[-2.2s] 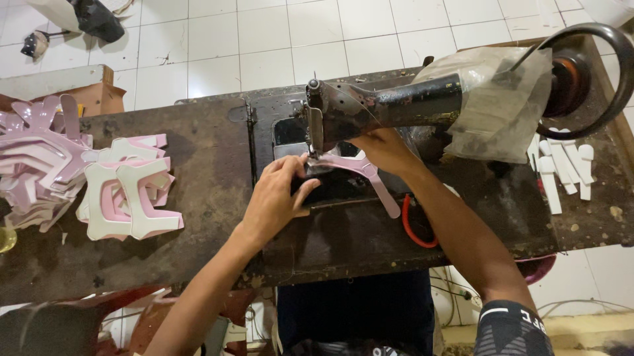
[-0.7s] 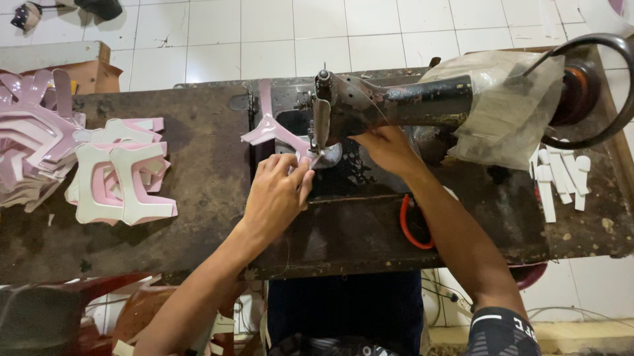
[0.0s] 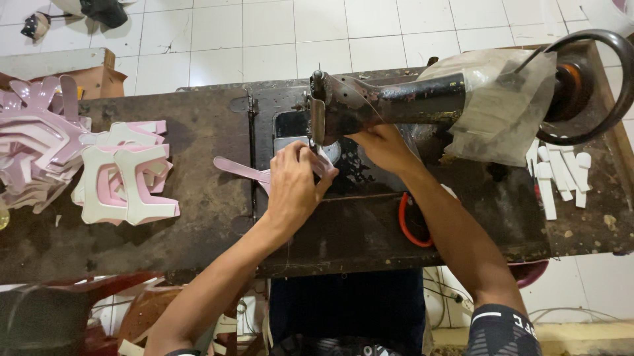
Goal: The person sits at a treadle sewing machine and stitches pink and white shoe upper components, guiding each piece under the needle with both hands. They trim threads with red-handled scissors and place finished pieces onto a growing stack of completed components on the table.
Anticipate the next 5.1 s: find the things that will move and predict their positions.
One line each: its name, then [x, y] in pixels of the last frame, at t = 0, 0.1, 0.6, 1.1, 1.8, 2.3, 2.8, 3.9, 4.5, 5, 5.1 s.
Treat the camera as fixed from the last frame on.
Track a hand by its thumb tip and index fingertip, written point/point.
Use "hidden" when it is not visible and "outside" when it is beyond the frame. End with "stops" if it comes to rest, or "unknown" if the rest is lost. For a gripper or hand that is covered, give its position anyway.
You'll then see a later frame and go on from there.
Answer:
pink Y-shaped shoe upper piece: [266, 178] [263, 171] [267, 130] [265, 123] [268, 115] stops
pink and white shoe upper piece: [132, 193] [132, 193] [132, 193] [132, 193] [119, 164] [291, 243] [285, 200] [318, 204] [336, 199] [340, 194] [341, 190]
left hand: [333, 173]/[314, 157] [331, 172]/[313, 155] [312, 164]/[309, 139] [311, 157]/[307, 120] [135, 163]/[98, 147] [262, 213]/[268, 199] [237, 201]/[251, 187] [306, 210]/[302, 186] [316, 201]/[318, 190] [313, 201]/[319, 184] [312, 194]/[317, 179]
right hand: [347, 133]/[342, 126] [348, 132]/[343, 128] [348, 135]/[357, 146] [596, 58]/[612, 37] [331, 208]/[332, 189] [286, 198]/[287, 190] [325, 171]/[290, 172] [326, 218]/[322, 206] [323, 172]/[336, 160] [340, 139]/[342, 125] [341, 122]/[343, 100]

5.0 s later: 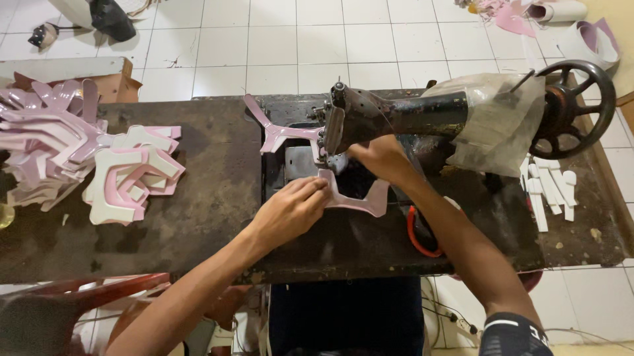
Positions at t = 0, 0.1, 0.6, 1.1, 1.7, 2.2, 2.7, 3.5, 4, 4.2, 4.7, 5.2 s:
pink Y-shaped shoe upper piece: [276, 133] [276, 133] [276, 133] [276, 133] [276, 133] [289, 92] [246, 95] [55, 93] [87, 107] [33, 82] [27, 101] [33, 107]
pink and white shoe upper piece: [349, 202] [350, 197] [350, 193] [349, 188] [346, 173] stops
red-handled scissors: [418, 215] [418, 215] [418, 215] [418, 215] [432, 199] [376, 175] [409, 188] hidden hidden hidden hidden hidden
stack of glossy pink shoe uppers: [52, 131] [52, 131] [52, 131] [52, 131] [52, 131] [52, 131] [52, 131] [52, 131] [42, 122] [26, 111] [15, 121] [17, 127]
left hand: [321, 208]/[327, 192] [321, 202]/[326, 187] [321, 194]/[323, 184] [320, 188]/[320, 178] [306, 161]/[305, 152] [323, 111]/[324, 94] [297, 107]/[289, 95] [70, 200]/[55, 203] [69, 202]/[61, 204] [70, 204]/[65, 205] [71, 205]/[64, 206] [76, 203]/[68, 203]
right hand: [347, 152]/[349, 138] [349, 136]/[352, 115] [352, 133]/[355, 111] [386, 174]/[390, 153] [424, 217]/[435, 186] [362, 192]/[390, 178] [405, 203]/[420, 180] [90, 123]/[94, 111] [72, 139]/[105, 128] [48, 104]/[71, 111] [43, 142]/[63, 123] [40, 130]/[68, 122]

